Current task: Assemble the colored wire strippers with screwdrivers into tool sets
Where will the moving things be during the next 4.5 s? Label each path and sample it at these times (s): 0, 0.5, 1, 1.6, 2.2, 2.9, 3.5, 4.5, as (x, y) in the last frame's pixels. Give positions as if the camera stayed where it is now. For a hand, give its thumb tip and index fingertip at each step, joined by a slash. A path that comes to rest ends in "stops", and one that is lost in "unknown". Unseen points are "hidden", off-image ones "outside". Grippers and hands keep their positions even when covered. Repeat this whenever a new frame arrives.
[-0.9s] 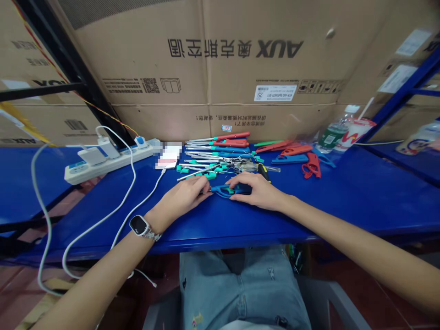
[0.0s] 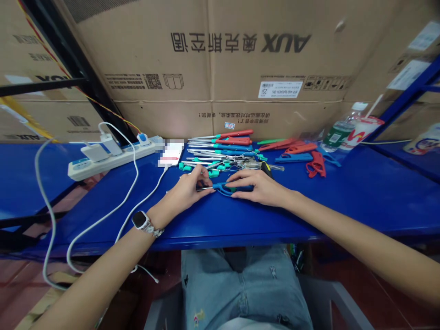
blue-handled tool with long metal tube: (221, 189) (221, 189) (222, 189) (223, 189) (227, 189) (229, 190) (224, 188) (207, 156)
blue plastic handle cover: (228, 187) (227, 185) (230, 188) (231, 189) (234, 188) (237, 189) (229, 189) hidden
left hand: (214, 189)/(206, 179) (214, 189)/(208, 181) (215, 189)/(209, 183) (215, 189)/(218, 186) (216, 188)/(220, 185) (215, 189)/(220, 190) (213, 187)/(218, 177) (213, 158)/(207, 165)
right hand: (231, 195)/(223, 189) (231, 196)/(222, 190) (231, 197)/(221, 184) (228, 196)/(221, 187) (243, 186)/(240, 186) (246, 192)/(246, 187) (238, 194)/(233, 187) (226, 174)/(223, 176)

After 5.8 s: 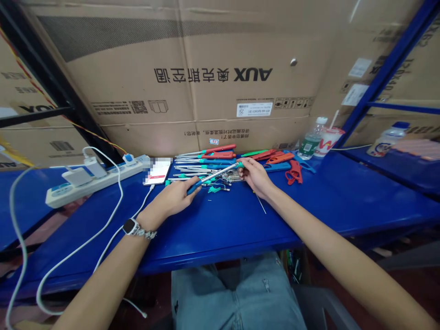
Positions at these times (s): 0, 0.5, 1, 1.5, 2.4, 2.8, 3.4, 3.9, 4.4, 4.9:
blue-handled tool with long metal tube: (196, 187) (196, 188) (197, 188) (204, 183) (204, 187) (207, 178) (225, 195) (228, 184) (222, 188) (218, 191)
small green plastic collar: (240, 164) (236, 168) (235, 169) (226, 174) (208, 179) (203, 158) (207, 185) (214, 170) (205, 176) (199, 182)
left hand: (201, 188)/(201, 184) (201, 189)/(201, 185) (205, 190)/(204, 180) (208, 184)/(206, 186) (206, 190)/(209, 174) (212, 158)/(213, 170) (196, 214)/(199, 205) (219, 217)/(217, 200) (207, 208)/(208, 196) (201, 207)/(203, 195)
right hand: (239, 159)/(240, 164) (235, 164)/(240, 167) (234, 164)/(238, 167) (222, 173)/(230, 174) (195, 183)/(209, 184) (207, 190)/(214, 180) (230, 205)/(224, 194) (229, 192)/(227, 184) (226, 195)/(222, 186) (220, 199)/(216, 190)

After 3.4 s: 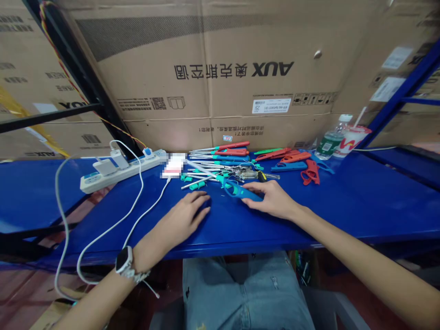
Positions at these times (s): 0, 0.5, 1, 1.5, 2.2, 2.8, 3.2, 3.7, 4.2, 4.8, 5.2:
blue-handled tool with long metal tube: (238, 191) (241, 180) (235, 184) (231, 187) (221, 197) (237, 197) (235, 196) (227, 200) (216, 202) stops
small green plastic collar: (221, 180) (228, 166) (219, 171) (213, 176) hidden hidden hidden hidden hidden hidden hidden
black and yellow screwdriver: (262, 178) (262, 178) (262, 178) (262, 178) (262, 178) (267, 179) (253, 174) (241, 161) (239, 159) (237, 166) (234, 165)
left hand: (211, 207)/(213, 199) (233, 212)/(230, 195) (221, 202)/(221, 190) (215, 201)/(216, 189) (229, 204)/(228, 194) (248, 203)/(245, 194) (244, 203)/(243, 195) (233, 195)/(229, 200) (218, 176)/(217, 184) (208, 176)/(212, 175) (207, 179)/(212, 178)
right hand: (244, 201)/(238, 189) (243, 188)/(241, 181) (239, 191)/(235, 182) (233, 194)/(229, 186) (229, 205)/(223, 195) (260, 184)/(263, 177) (246, 178)/(250, 171) (232, 162)/(244, 158) (231, 164)/(236, 154) (228, 169)/(235, 162) (228, 167)/(236, 161)

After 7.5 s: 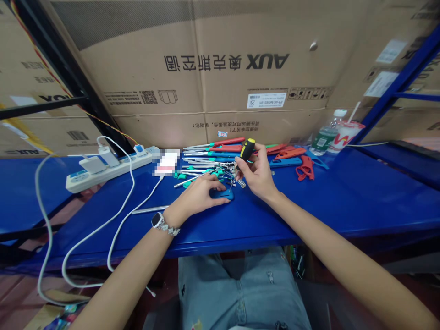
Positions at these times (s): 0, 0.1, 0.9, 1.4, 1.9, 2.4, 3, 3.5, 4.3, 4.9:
black and yellow screwdriver: (245, 153) (245, 153) (241, 156) (237, 157) (234, 152) (235, 156) (230, 156) (230, 155) (231, 153) (234, 153)
left hand: (230, 201)/(227, 192) (230, 201)/(227, 192) (229, 201)/(227, 192) (229, 198)/(225, 189) (252, 147)/(238, 145) (242, 142)/(244, 145) (240, 143)/(243, 144) (240, 143)/(245, 145) (249, 149)/(233, 147) (244, 147)/(240, 148)
right hand: (235, 159)/(244, 148) (234, 160)/(244, 148) (229, 164)/(238, 152) (226, 167)/(234, 154) (221, 170)/(225, 154) (223, 170)/(228, 168) (223, 169)/(232, 172) (225, 167)/(233, 174) (218, 172)/(236, 170) (222, 169)/(230, 164)

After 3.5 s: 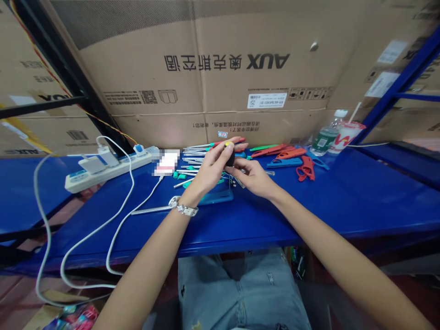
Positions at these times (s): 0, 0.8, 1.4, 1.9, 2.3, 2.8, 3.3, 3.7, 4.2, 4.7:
left hand: (240, 143)/(245, 146) (249, 149)/(233, 147) (244, 147)/(240, 148) (245, 147)/(243, 149) (220, 154)/(223, 158) (231, 200)/(229, 193) stops
right hand: (225, 167)/(233, 175) (218, 172)/(236, 171) (222, 170)/(230, 165) (220, 170)/(231, 169) (220, 171)/(232, 169) (225, 168)/(223, 173) (226, 170)/(224, 171) (219, 170)/(225, 166) (218, 171)/(225, 166) (215, 175)/(232, 170)

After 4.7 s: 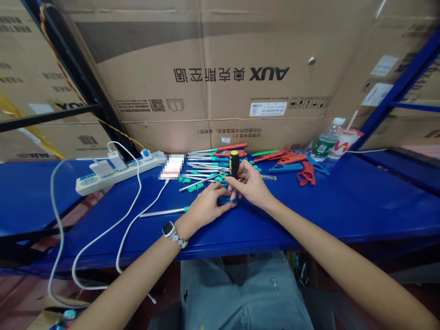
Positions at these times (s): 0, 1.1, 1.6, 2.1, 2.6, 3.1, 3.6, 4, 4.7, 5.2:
blue-handled tool with long metal tube: (222, 201) (223, 200) (226, 199) (223, 200) (221, 194) (228, 142) (229, 143) stops
small green plastic collar: (186, 209) (186, 209) (189, 208) hidden hidden hidden hidden (217, 146) stops
black and yellow screwdriver: (234, 165) (238, 166) (258, 174) (258, 188) (263, 191) stops
blue plastic handle shell: (287, 169) (287, 169) (287, 169) (287, 169) (287, 169) (287, 169) (287, 169) (287, 169) (282, 158) (237, 171)
left hand: (235, 204)/(233, 199) (236, 205)/(233, 199) (238, 204)/(236, 196) (220, 206)/(219, 196) (211, 200)/(215, 191) (213, 143)/(221, 140) (217, 148)/(221, 143) (260, 160)/(261, 161) (262, 166)/(266, 161) (220, 179)/(221, 174)
right hand: (222, 179)/(237, 174) (225, 178)/(236, 176) (250, 178)/(264, 187) (250, 192)/(261, 189) (234, 196)/(231, 191) (240, 145)/(237, 140) (246, 146)/(240, 141) (283, 169)/(272, 164) (271, 168)/(266, 164) (238, 180)/(233, 170)

